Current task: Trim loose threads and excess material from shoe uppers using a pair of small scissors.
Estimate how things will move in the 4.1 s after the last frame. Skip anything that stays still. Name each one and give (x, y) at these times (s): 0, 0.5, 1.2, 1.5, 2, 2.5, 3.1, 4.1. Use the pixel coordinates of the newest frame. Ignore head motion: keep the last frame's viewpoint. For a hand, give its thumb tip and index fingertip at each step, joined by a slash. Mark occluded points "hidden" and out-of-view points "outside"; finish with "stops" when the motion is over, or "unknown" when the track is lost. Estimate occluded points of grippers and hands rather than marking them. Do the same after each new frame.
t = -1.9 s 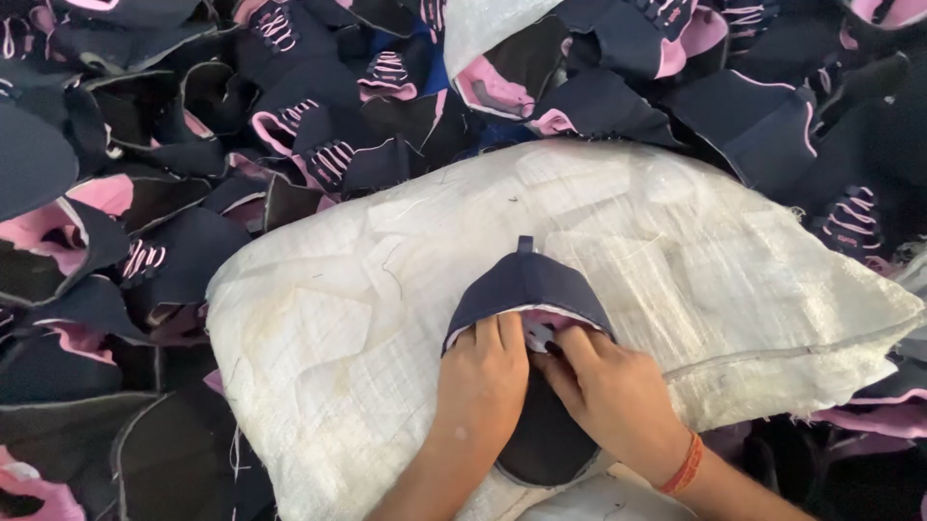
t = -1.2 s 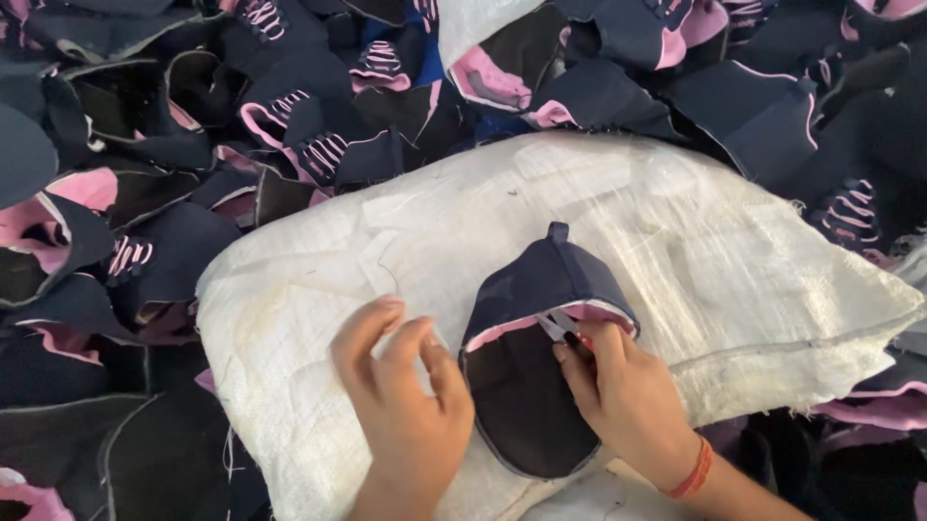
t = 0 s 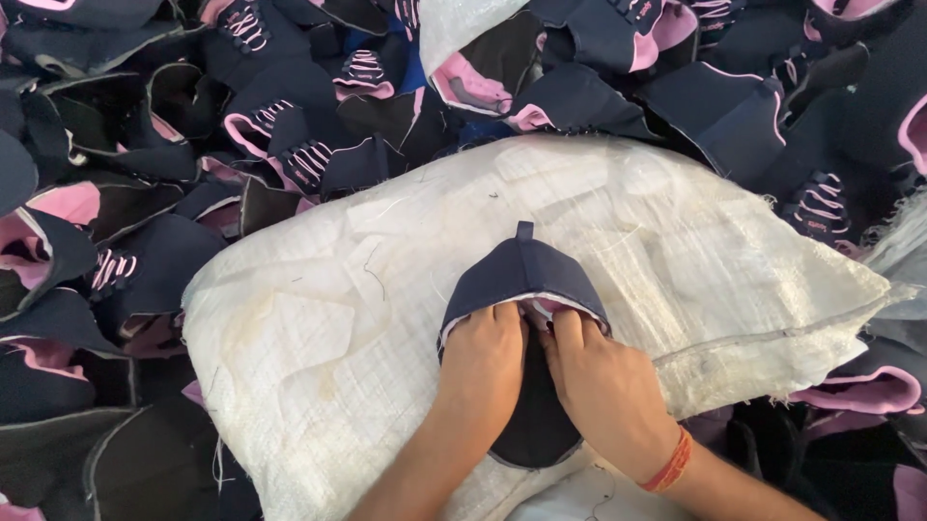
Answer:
navy shoe upper with pink lining and laces: (529, 347) (528, 347) (533, 348) (536, 358) (524, 362) (527, 358) (543, 359) (478, 263)
small red-handled thread snips: (542, 318) (547, 323) (544, 325) (553, 339) (543, 340) (576, 373) (620, 292) (601, 227)
left hand: (515, 328)/(507, 306) (518, 332)/(522, 311) (516, 335)/(513, 321) (450, 374)/(444, 366) (432, 367)/(418, 376) (458, 436)/(460, 413) (557, 347)/(556, 330) (492, 317)/(497, 281)
right hand: (547, 340)/(568, 337) (550, 345)/(570, 323) (552, 344)/(568, 336) (549, 361)/(571, 334) (538, 364)/(561, 332) (572, 401)/(575, 352) (592, 287)/(608, 266) (564, 228)/(583, 186)

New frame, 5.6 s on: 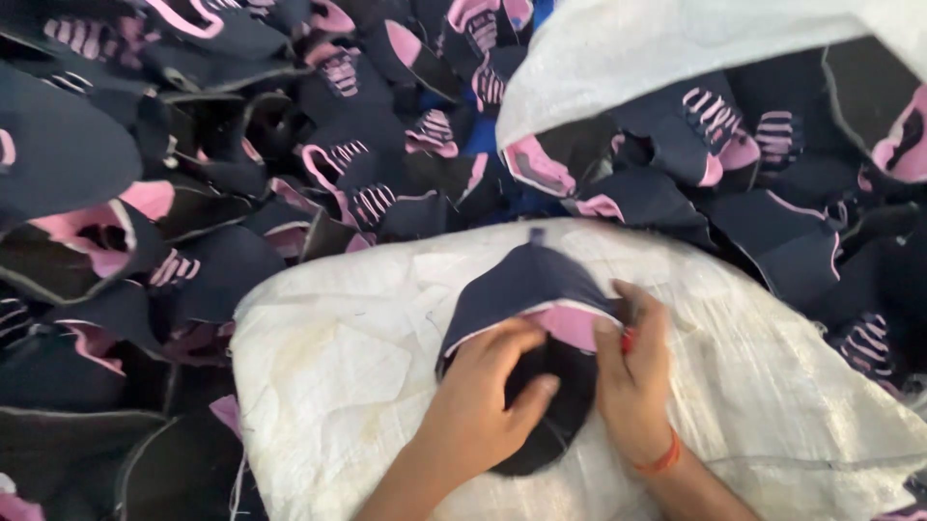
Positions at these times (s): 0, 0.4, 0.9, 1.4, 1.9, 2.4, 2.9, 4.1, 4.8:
navy shoe upper with pink lining and laces: (527, 352) (499, 293) (510, 335) (505, 341) (754, 391) hidden hidden hidden hidden
navy shoe upper with pink lining and laces: (645, 203) (645, 203) (645, 203) (645, 203) (645, 203) (645, 203) (656, 180) (494, 377) (493, 399)
small red-handled thread snips: (627, 333) (627, 307) (622, 340) (624, 358) (892, 309) hidden hidden (616, 367) (600, 377)
left hand: (535, 377)/(535, 354) (452, 379)/(482, 312) (382, 324)/(433, 305) (452, 340)/(439, 289) (427, 319)/(420, 280) (465, 330)/(471, 319) (470, 347)/(473, 331) (481, 378)/(469, 348) (531, 373)/(550, 337)
right hand: (604, 317)/(621, 287) (618, 313)/(584, 295) (578, 346)/(568, 331) (572, 362)/(566, 336) (729, 377)/(740, 372) outside (693, 213)/(711, 196) (565, 366)/(586, 338) (555, 380)/(561, 337)

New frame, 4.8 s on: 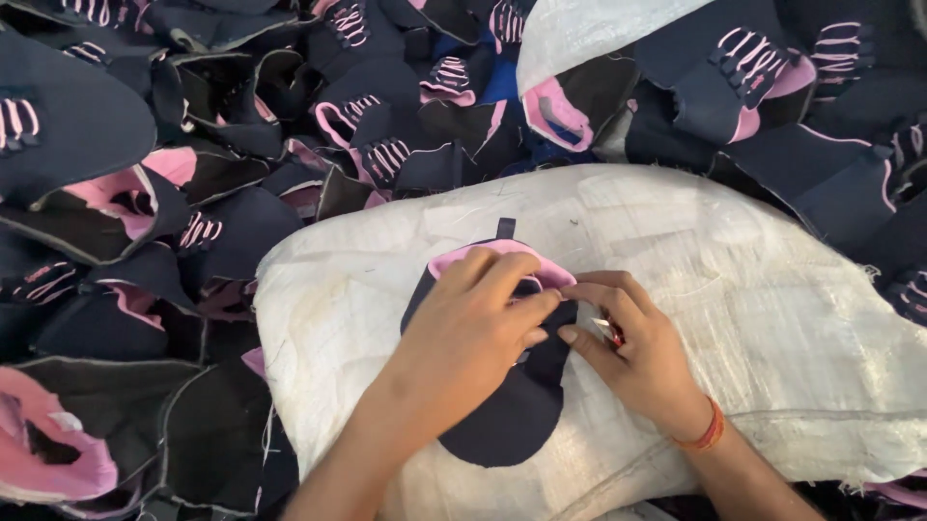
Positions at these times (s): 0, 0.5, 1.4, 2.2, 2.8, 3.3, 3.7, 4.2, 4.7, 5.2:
navy shoe upper with pink lining and laces: (495, 355) (492, 350) (491, 362) (495, 359) (491, 351) (491, 357) (500, 354) (518, 365) (515, 372) (526, 372)
small red-handled thread snips: (610, 331) (613, 329) (557, 306) (551, 311) (601, 270) (560, 298) (554, 291) (568, 283) (610, 297) (566, 341)
left hand: (531, 328)/(550, 289) (535, 323)/(544, 316) (504, 296)/(503, 293) (502, 310)/(509, 302) (518, 325)/(546, 307) (487, 302)/(494, 293) (434, 270)/(434, 270) (477, 301)/(481, 288) (506, 325)/(491, 308) (503, 329)/(505, 318)
right hand: (563, 335)/(568, 290) (568, 326)/(565, 288) (568, 332)/(568, 289) (569, 335)/(571, 299) (606, 283)/(606, 274) (564, 320)/(576, 285) (564, 318)/(575, 285) (541, 302)/(554, 260) (560, 313)/(575, 290) (572, 373)/(582, 313)

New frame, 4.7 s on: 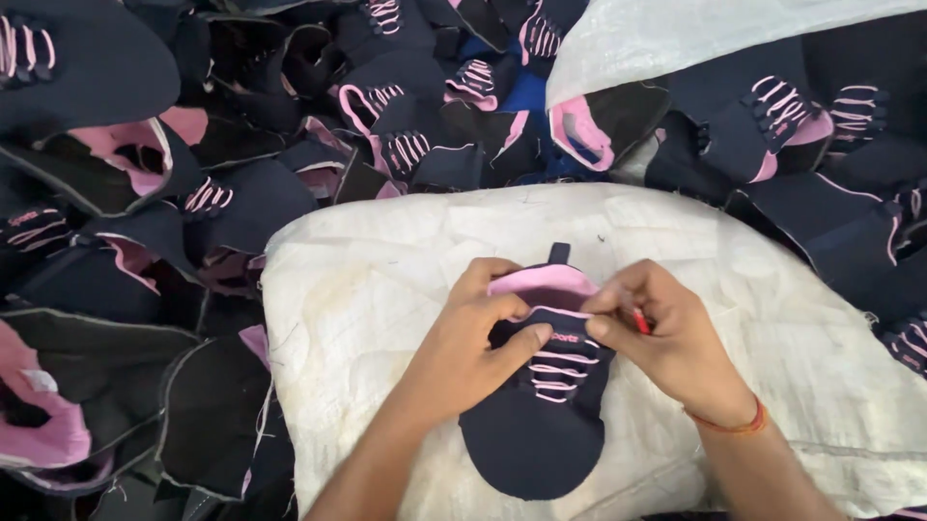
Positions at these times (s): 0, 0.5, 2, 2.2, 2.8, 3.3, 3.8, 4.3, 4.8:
navy shoe upper with pink lining and laces: (536, 379) (555, 378) (548, 394) (547, 392) (544, 395) stops
small red-handled thread snips: (636, 314) (595, 352) (587, 349) (586, 348) (594, 354) (587, 363) (585, 364) (587, 361) (603, 350)
left hand: (539, 331)/(522, 312) (539, 334)/(538, 323) (538, 345)/(537, 344) stops
right hand: (585, 325)/(601, 304) (598, 384)/(615, 325) (588, 367)/(605, 340) (585, 361)/(600, 337) (602, 382)/(617, 336) (599, 395)/(612, 354) (598, 393)/(609, 356) (606, 389)/(616, 359) (621, 382)/(633, 350)

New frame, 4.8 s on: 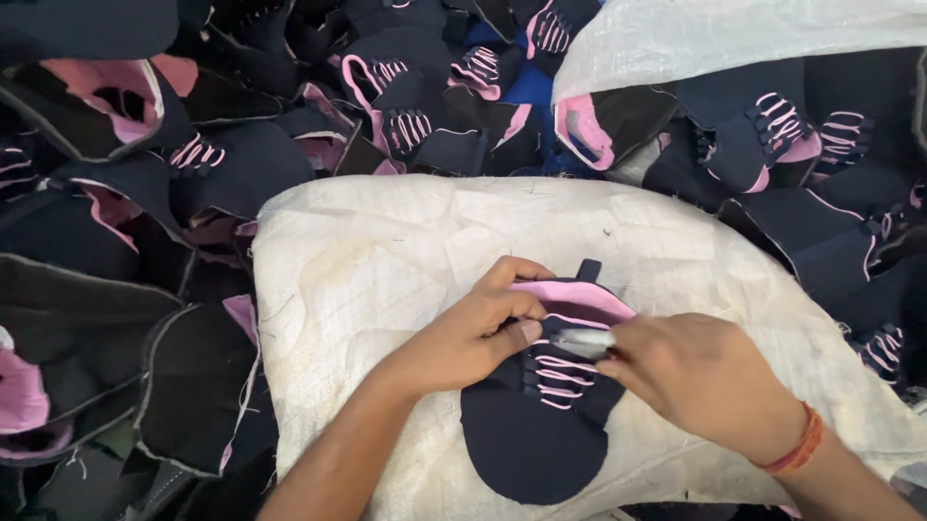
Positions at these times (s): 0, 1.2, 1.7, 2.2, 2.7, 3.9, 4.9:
small red-handled thread snips: (597, 343) (642, 359) (634, 385) (629, 383) (633, 361) (647, 372) (639, 366)
left hand: (537, 333)/(534, 335) (614, 368)/(608, 314) (588, 363)/(591, 329) (596, 371)/(593, 332) (591, 370)/(593, 328) (581, 372)/(594, 365) (583, 374)/(596, 362)
right hand: (613, 374)/(627, 344) (612, 365)/(630, 338) (614, 401)/(643, 365) (608, 397)/(645, 365) (618, 376)/(649, 360) (636, 391)/(662, 364) (634, 390)/(652, 362)

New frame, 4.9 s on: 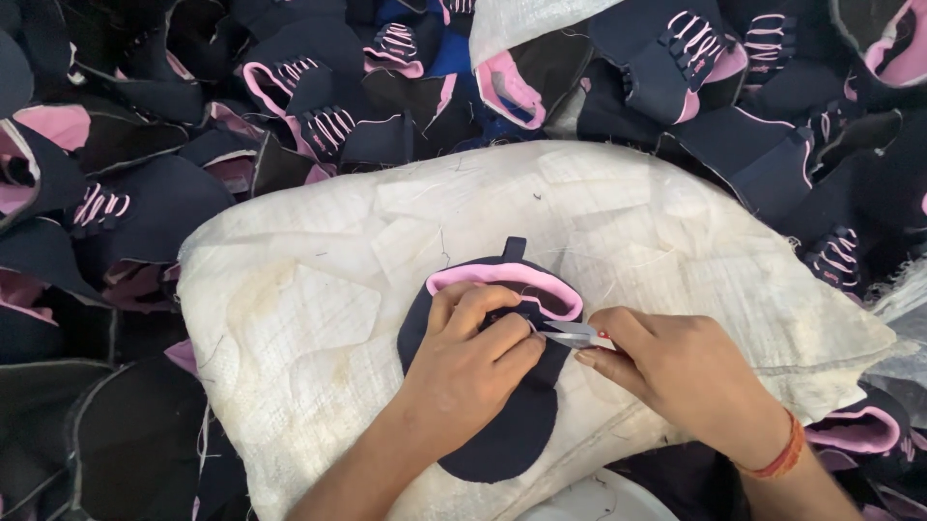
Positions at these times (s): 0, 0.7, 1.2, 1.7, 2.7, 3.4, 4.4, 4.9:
navy shoe upper with pink lining and laces: (490, 369) (491, 369) (501, 394) (476, 321) (525, 346) (487, 352) (489, 365) (488, 372)
small red-handled thread snips: (587, 336) (582, 337) (600, 297) (595, 286) (608, 323) (573, 339) (534, 339) (497, 352)
left hand: (524, 358)/(536, 343) (529, 357)/(536, 345) (458, 365)/(440, 315) (565, 395)/(575, 324) (499, 315)/(487, 286) (475, 298)/(471, 286) (434, 363)/(442, 319) (437, 362)/(444, 334)
right hand: (584, 362)/(600, 328) (588, 358)/(609, 335) (555, 303)/(572, 277) (552, 304)/(570, 257) (570, 317)/(577, 301) (550, 325)/(552, 315) (525, 357)/(544, 319) (492, 375)/(509, 342)

